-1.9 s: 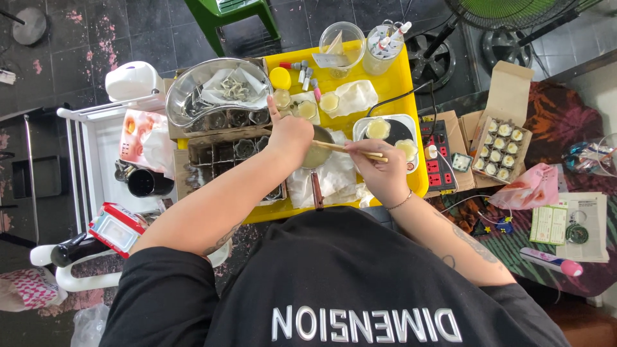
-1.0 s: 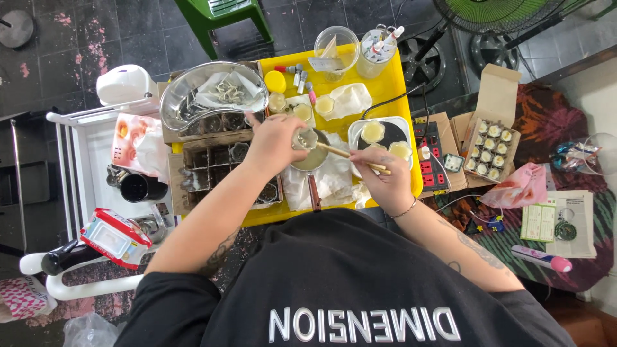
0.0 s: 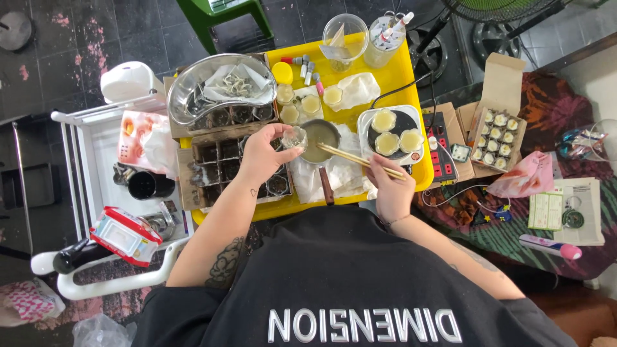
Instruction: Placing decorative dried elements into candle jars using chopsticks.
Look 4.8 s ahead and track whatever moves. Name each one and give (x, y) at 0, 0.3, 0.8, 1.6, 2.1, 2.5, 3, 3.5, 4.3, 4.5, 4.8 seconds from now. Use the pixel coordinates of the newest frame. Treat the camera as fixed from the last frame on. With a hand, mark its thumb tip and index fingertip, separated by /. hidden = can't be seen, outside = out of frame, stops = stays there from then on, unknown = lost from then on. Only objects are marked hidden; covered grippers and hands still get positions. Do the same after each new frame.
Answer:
pair of wooden chopsticks: (362, 161) (379, 170) (335, 159) (373, 185) (369, 166) (372, 161) (380, 166) (392, 168) (513, 176) (522, 174) (533, 169)
small glass candle jar: (294, 140) (293, 141) (287, 146) (289, 143) (293, 139) (297, 139) (294, 138) (295, 138) (415, 117) (420, 112) (411, 115)
left hand: (300, 152)/(291, 130) (298, 153)/(291, 132) (294, 158)/(288, 138) (296, 156)/(289, 134) (299, 152)/(290, 132) (302, 151)/(295, 130) (300, 152)/(294, 130) (301, 152)/(294, 128) (400, 137)/(410, 109) (404, 129)/(416, 107) (399, 127)/(406, 109)
right hand: (375, 163)/(374, 157) (397, 172)/(397, 165) (357, 197)/(337, 190) (386, 207)/(378, 205) (383, 169)/(383, 165) (392, 165)/(393, 161) (398, 167)/(400, 164) (418, 175)/(422, 170) (556, 194)/(563, 195) (564, 192)/(574, 190) (574, 185)/(585, 185)

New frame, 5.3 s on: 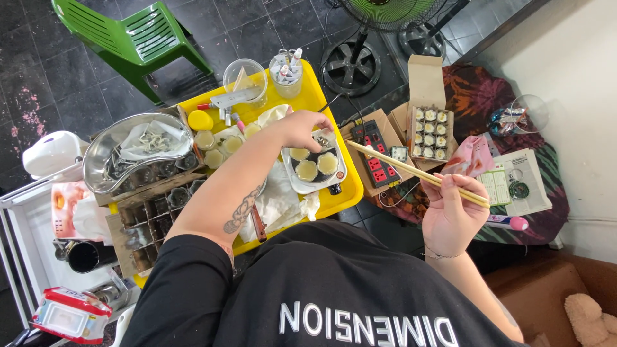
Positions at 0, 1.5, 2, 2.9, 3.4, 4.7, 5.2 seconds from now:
pair of wooden chopsticks: (418, 173) (398, 171) (399, 173) (295, 193) (257, 216) (246, 228) (251, 227)
small glass candle jar: (299, 152) (299, 150) (294, 148) (237, 192) (233, 210) stops
left hand: (317, 152)/(328, 133) (297, 165)/(300, 142) (295, 162)/(292, 139) (256, 200)/(235, 184) (253, 218)/(233, 201) stops
right hand: (450, 180)/(456, 177) (432, 174)/(437, 172) (433, 177)/(438, 176) (310, 190)/(310, 188) (261, 220)/(252, 216) (254, 234)/(241, 235) (261, 233)/(246, 234)

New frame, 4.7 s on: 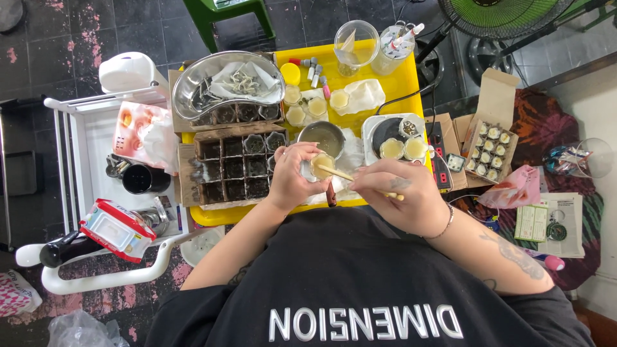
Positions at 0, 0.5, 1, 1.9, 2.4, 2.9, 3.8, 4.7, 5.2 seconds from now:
pair of wooden chopsticks: (359, 181) (364, 181) (367, 186) (367, 187) (368, 179) (368, 159) (391, 143) (375, 132) (377, 140)
small glass candle jar: (321, 167) (322, 168) (324, 170) (326, 169) (326, 168) (322, 162) (332, 145) (320, 140) (317, 138)
left hand: (330, 180)/(311, 157) (330, 181)/(313, 160) (332, 184)/(316, 161) (333, 183)/(317, 160) (334, 181)/(317, 158) (331, 176)/(317, 152) (314, 159)/(318, 140) (315, 154)/(316, 124) (312, 149)/(314, 122)
right hand: (361, 190)/(356, 185) (368, 190)/(362, 186) (368, 195)/(363, 192) (368, 199)/(362, 194) (367, 188)/(365, 182) (372, 163)/(369, 158) (402, 138)/(407, 135) (398, 120)/(400, 115) (400, 134)/(401, 128)

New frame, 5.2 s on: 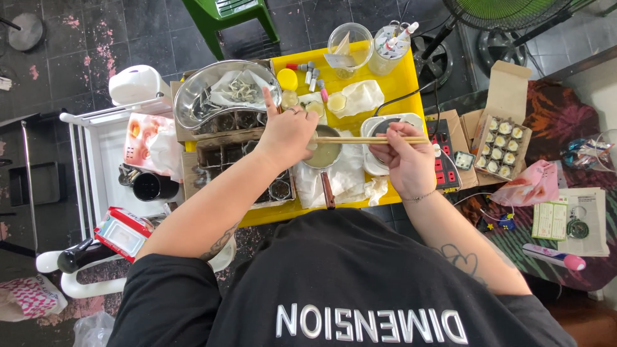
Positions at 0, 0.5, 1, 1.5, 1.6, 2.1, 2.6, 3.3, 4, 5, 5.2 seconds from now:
pair of wooden chopsticks: (370, 141) (373, 146) (371, 145) (369, 150) (370, 149) (378, 149) (361, 159) (360, 152) (375, 156) (357, 162) (362, 161)
small glass candle jar: (311, 142) (314, 137) hidden hidden hidden hidden hidden hidden (304, 138) (300, 146) (296, 146)
left hand: (307, 153)/(307, 126) (311, 152)/(310, 120) (310, 156)/(312, 127) (305, 141)/(313, 125) (305, 144)/(314, 127) (314, 140)/(320, 135) (317, 133)/(318, 136) (297, 144)/(306, 134) (307, 153)/(306, 131) (306, 160)/(300, 139) (300, 162)/(297, 137)
right hand: (393, 133)/(394, 128) (394, 141)/(394, 136) (391, 142)/(393, 138) (383, 150)/(386, 145) (386, 146)/(391, 143) (392, 146)/(395, 143) (368, 161)/(369, 158) (366, 155)/(364, 152) (392, 156)/(395, 151) (366, 167)/(365, 162) (374, 163)/(372, 159)

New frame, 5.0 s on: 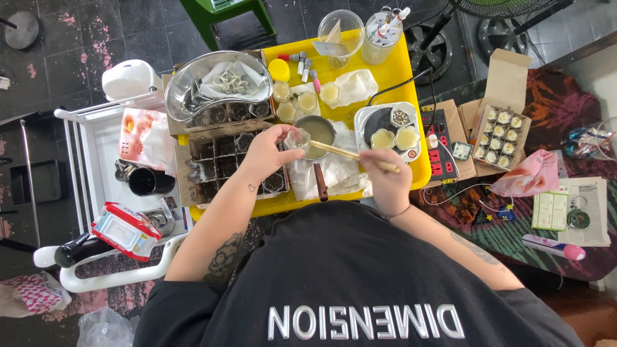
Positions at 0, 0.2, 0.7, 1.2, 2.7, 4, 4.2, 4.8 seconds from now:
pair of wooden chopsticks: (354, 156) (359, 155) (388, 161) (341, 163) (499, 173) (474, 165) (475, 165) (407, 164)
small glass candle jar: (296, 141) (292, 141) (289, 140) (287, 134) (373, 122) stops
small glass candle jar: (383, 140) (383, 140) (383, 140) (383, 140) (383, 140) (380, 140) (376, 142) (336, 155)
left hand: (302, 155)/(296, 133) (297, 157)/(293, 132) (297, 154)/(291, 131) (295, 147)/(288, 125) (364, 138)/(375, 113) (374, 158)/(365, 135) (371, 160)/(364, 136) (340, 172)/(328, 148)
right hand: (363, 161)/(362, 156) (372, 157)/(369, 152) (405, 159)/(406, 154) (363, 201)/(348, 195) (535, 202)/(542, 198) (510, 186)/(515, 180) (511, 186)/(516, 181) (435, 165)/(438, 159)

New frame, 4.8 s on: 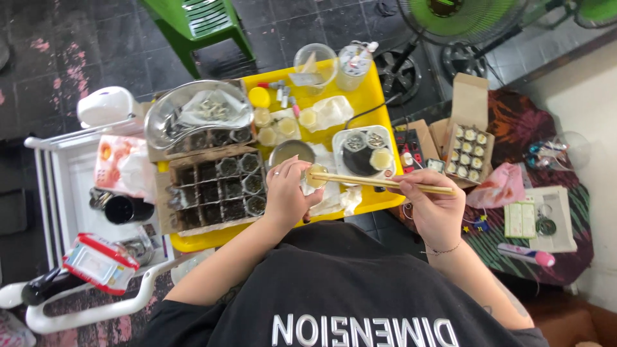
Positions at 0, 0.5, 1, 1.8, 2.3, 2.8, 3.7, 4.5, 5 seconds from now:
pair of wooden chopsticks: (382, 183) (315, 188) (306, 185) (302, 184) (301, 182) (300, 183) (300, 183) (305, 178) (307, 177)
small glass candle jar: (314, 176) (271, 186) (271, 183) (272, 180) (272, 181) (272, 180) (272, 179) (280, 177) (281, 176)
left hand: (320, 191)/(308, 168) (282, 195)/(267, 180) (284, 194)/(268, 175) (286, 190)/(268, 172) (284, 190)/(266, 175) (285, 191)/(267, 175) (288, 189)/(267, 172) (295, 186)/(278, 170) (297, 184)/(280, 166)
right hand: (408, 184)/(410, 178) (322, 187)/(320, 181) (310, 188)/(308, 183) (305, 185)/(303, 181) (305, 183)/(302, 178) (302, 184)/(300, 179) (299, 186)/(297, 181) (307, 181)/(298, 177) (307, 183)/(299, 181)

